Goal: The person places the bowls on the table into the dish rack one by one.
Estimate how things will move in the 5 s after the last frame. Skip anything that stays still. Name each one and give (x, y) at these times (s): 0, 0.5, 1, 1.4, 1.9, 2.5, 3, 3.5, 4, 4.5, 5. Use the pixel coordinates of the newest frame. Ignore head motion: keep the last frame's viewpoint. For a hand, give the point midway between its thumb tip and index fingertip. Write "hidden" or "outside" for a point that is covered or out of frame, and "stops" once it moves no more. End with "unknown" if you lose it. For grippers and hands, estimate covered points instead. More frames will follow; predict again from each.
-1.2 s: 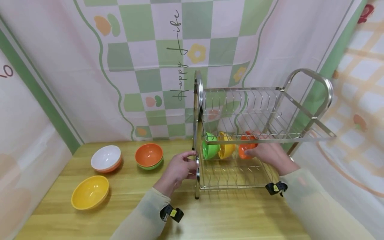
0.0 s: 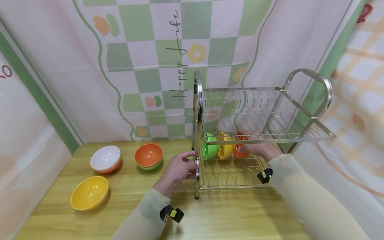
left hand: (206, 160) (207, 159) (207, 160) (207, 160) (206, 160) (206, 159) (206, 159) (206, 159) (190, 156) (156, 156) (134, 156)
right hand: (246, 140) (245, 141) (245, 141) (245, 142) (247, 131) (238, 142) (218, 150) (213, 151) (208, 155) (204, 157) (204, 157)

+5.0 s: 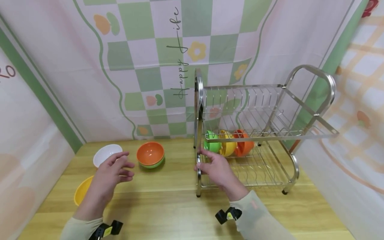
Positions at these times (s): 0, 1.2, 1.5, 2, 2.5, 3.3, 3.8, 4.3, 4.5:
yellow plastic bowl: (83, 191) (83, 191) (83, 191) (83, 191) (83, 191) (99, 190) (101, 189) (102, 187) (104, 185)
left hand: (135, 154) (87, 175) (79, 181) (81, 185) (87, 186) (93, 187) (95, 186) (96, 184) (98, 183)

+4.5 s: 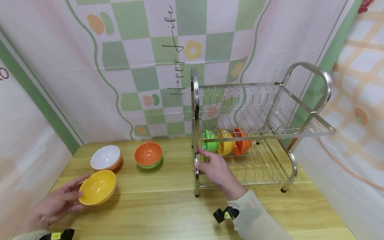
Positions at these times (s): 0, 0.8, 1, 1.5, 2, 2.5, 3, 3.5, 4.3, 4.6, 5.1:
yellow plastic bowl: (98, 187) (111, 181) (115, 180) (126, 177) (144, 175) (158, 176) (161, 178) (162, 178) (169, 179) (175, 180) (183, 180)
left hand: (95, 185) (107, 177) (111, 176) (122, 172) (139, 169) (152, 170) (155, 171) (157, 172) (164, 172) (171, 173) (178, 172)
right hand: (204, 155) (203, 155) (204, 155) (204, 155) (204, 155) (204, 155) (204, 155) (213, 157) (212, 163) (208, 166) (207, 166)

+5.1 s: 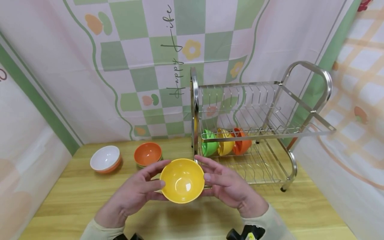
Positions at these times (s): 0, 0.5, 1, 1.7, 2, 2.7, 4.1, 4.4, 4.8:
yellow plastic bowl: (182, 181) (184, 180) (185, 179) (188, 180) (190, 180) (215, 171) (242, 162) (244, 161) (252, 156)
left hand: (177, 172) (180, 172) (180, 171) (183, 171) (185, 171) (175, 152) (204, 156) stops
right hand: (207, 166) (206, 167) (206, 168) (210, 168) (211, 168) (235, 161) (263, 155) (266, 155) (275, 152)

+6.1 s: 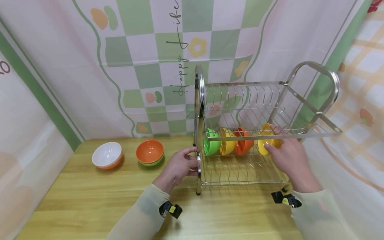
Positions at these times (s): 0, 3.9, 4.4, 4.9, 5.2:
yellow plastic bowl: (269, 139) hidden (261, 141) stops

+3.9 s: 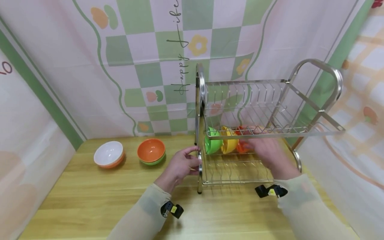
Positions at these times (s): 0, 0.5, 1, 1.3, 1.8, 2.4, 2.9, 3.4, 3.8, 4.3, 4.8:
left hand: (210, 155) (210, 155) (208, 154) (204, 153) (194, 151) (188, 152) (183, 151) (176, 149) (159, 143) (144, 134) (148, 139)

